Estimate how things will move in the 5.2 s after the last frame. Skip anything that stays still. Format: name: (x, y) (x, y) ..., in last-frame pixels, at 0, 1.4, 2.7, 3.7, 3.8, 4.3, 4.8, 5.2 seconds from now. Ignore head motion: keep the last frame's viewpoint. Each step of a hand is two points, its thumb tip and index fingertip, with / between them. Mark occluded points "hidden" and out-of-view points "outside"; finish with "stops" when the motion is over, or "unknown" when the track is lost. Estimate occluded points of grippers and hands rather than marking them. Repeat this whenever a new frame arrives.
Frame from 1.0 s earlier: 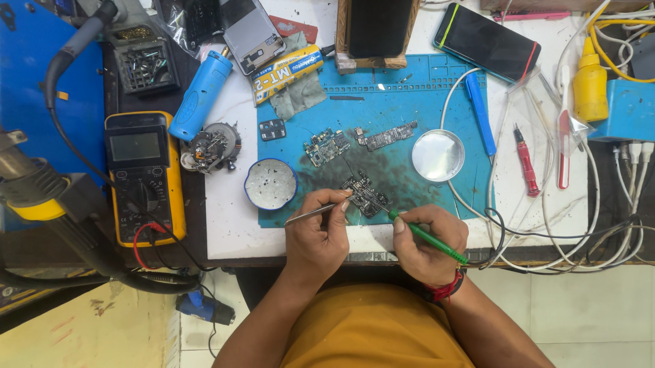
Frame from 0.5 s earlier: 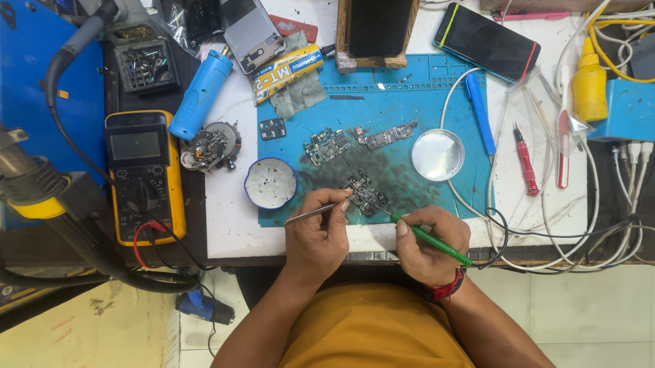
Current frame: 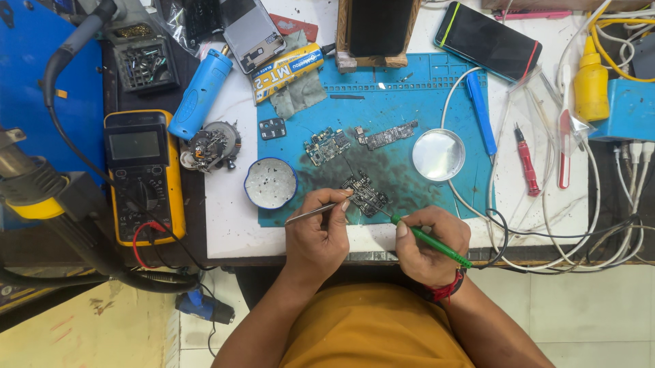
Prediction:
green soldering iron: (424, 237) (396, 221) (422, 235) stops
right hand: (403, 222)/(408, 220) (388, 210)/(380, 187) (399, 219)/(406, 216) stops

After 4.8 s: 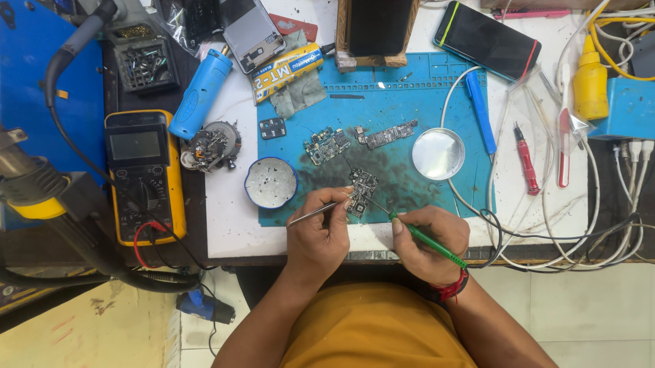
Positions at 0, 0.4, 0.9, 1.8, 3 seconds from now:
green soldering iron: (421, 236) (419, 236) (420, 235) (396, 223) (429, 218)
right hand: (397, 221)/(403, 219) (396, 221)/(402, 219) (398, 220)/(403, 218) (392, 216)/(379, 189) (407, 205)/(414, 190)

